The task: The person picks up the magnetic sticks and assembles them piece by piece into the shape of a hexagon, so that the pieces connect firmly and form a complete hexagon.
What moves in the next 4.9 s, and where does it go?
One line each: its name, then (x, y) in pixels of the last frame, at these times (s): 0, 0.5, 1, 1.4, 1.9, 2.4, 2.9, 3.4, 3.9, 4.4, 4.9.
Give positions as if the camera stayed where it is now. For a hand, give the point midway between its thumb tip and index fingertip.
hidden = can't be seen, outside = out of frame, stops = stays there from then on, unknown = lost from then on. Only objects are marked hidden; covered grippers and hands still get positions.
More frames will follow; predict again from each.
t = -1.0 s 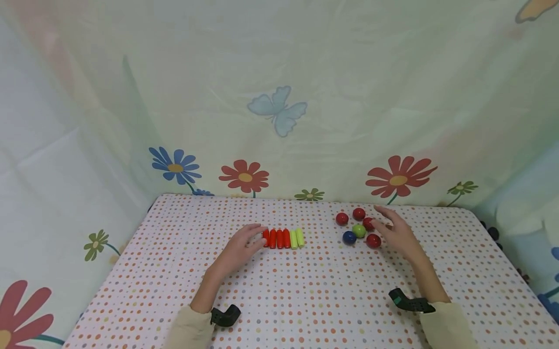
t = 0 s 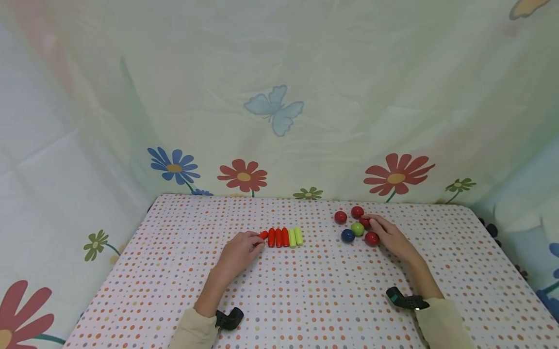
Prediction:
red magnetic stick: (263, 236) (257, 240) (257, 239) (252, 234) (244, 230) (238, 231) (239, 235) (258, 242) (273, 251) (275, 255) (276, 256)
red magnetic ball: (366, 222) (367, 223) (366, 223) (369, 223) (408, 222) (388, 244) (338, 239) (310, 243) (302, 249) (297, 254) (296, 255)
left hand: (277, 245) (269, 250) (266, 248) (267, 236) (255, 228) (247, 228) (246, 233) (268, 239) (282, 249) (285, 251) (285, 253)
right hand: (379, 218) (382, 218) (380, 219) (384, 217) (423, 215) (407, 236) (357, 233) (325, 239) (316, 244) (310, 247) (308, 248)

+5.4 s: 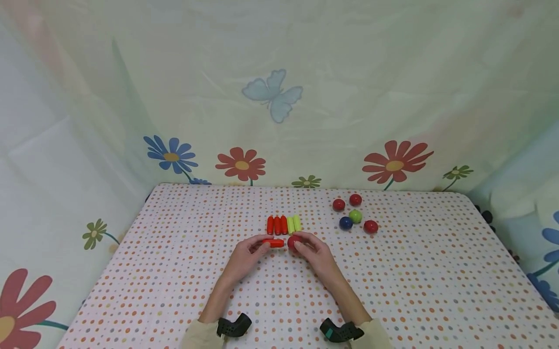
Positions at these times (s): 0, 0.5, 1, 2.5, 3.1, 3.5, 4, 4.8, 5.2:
red magnetic stick: (275, 243) (275, 244) (275, 244) (263, 246) (260, 249) stops
red magnetic ball: (293, 243) (294, 243) (293, 244) (282, 245) (277, 244) (275, 244) (273, 245) stops
right hand: (305, 237) (305, 238) (304, 238) (302, 244) (299, 247) (298, 248) (296, 251) (306, 239) (307, 231)

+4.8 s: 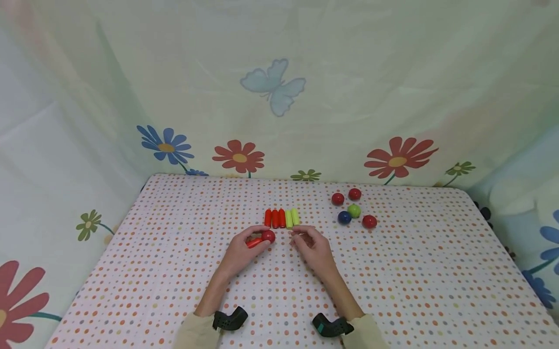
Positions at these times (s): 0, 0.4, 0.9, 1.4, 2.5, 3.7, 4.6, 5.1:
red magnetic stick: (254, 242) (253, 242) (253, 242) (254, 245) hidden (252, 249) (246, 264) (242, 273)
red magnetic ball: (268, 237) (268, 236) (267, 236) (265, 239) (261, 239) (261, 242) (256, 240) (251, 243)
yellow-green magnetic stick: (295, 216) (295, 216) (302, 221) (294, 226) (278, 238) (277, 238) (271, 235) (265, 236)
right hand: (304, 232) (306, 225) (314, 228) (307, 226) (295, 237) (296, 235) (323, 225) (347, 220)

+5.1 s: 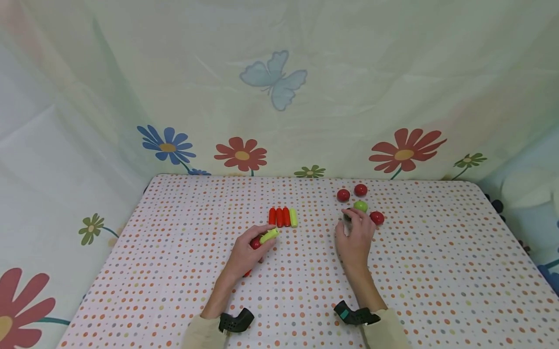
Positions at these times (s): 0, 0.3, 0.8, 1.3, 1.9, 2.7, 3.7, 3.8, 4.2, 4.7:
yellow-green magnetic stick: (269, 236) (268, 239) (270, 241) (271, 242) (270, 242) (270, 243) (272, 246) (273, 246) (273, 247) (268, 242)
blue magnetic ball: (348, 216) (348, 216) (352, 214) (348, 216) (339, 221) (296, 236) (290, 241) (291, 242) (291, 243) (285, 234)
left hand: (288, 234) (289, 237) (290, 240) (291, 240) (291, 241) (292, 242) (294, 247) (295, 247) (295, 247) (289, 240)
right hand: (354, 217) (353, 218) (356, 217) (354, 219) (346, 226) (307, 235) (302, 241) (302, 241) (302, 243) (307, 236)

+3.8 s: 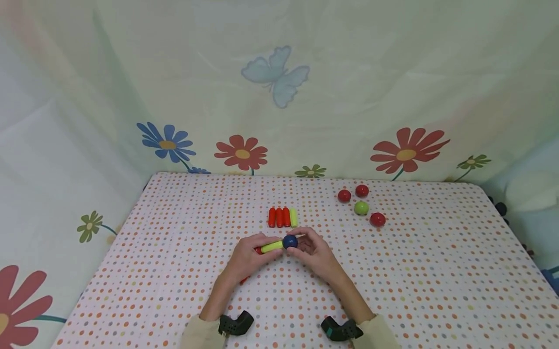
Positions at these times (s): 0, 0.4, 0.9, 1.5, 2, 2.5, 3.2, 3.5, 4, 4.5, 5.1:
yellow-green magnetic stick: (272, 246) (272, 247) (267, 242) (262, 240) (256, 239) (260, 241) (262, 242) stops
blue magnetic ball: (290, 242) (291, 243) (284, 234) (276, 230) (268, 230) (273, 233) (275, 234) stops
yellow-green magnetic stick: (293, 217) (293, 217) (293, 217) (293, 217) (293, 217) (293, 217) (295, 220) (301, 219) (299, 226) (300, 237) (301, 237)
left hand: (294, 248) (295, 248) (289, 240) (285, 234) (282, 230) (288, 234) stops
right hand: (301, 241) (301, 244) (306, 236) (312, 233) (311, 234) (307, 230) (304, 221) (313, 218) (309, 224) (312, 233) (311, 235)

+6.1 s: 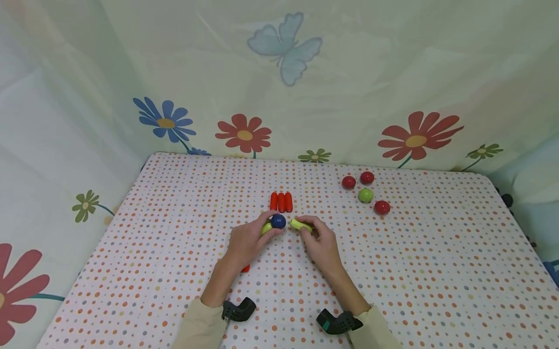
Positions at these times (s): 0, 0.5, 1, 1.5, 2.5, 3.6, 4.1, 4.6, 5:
blue magnetic ball: (278, 221) (280, 222) (280, 222) (280, 223) (269, 220) (259, 234) (263, 234) stops
yellow-green magnetic stick: (300, 225) (301, 226) (301, 225) (298, 226) (287, 216) (273, 232) (276, 231) stops
left hand: (291, 223) (293, 223) (294, 224) (294, 224) (288, 220) (286, 235) stops
right hand: (311, 223) (311, 222) (311, 223) (309, 225) (322, 218) (319, 220) (318, 221) (320, 217) (351, 201)

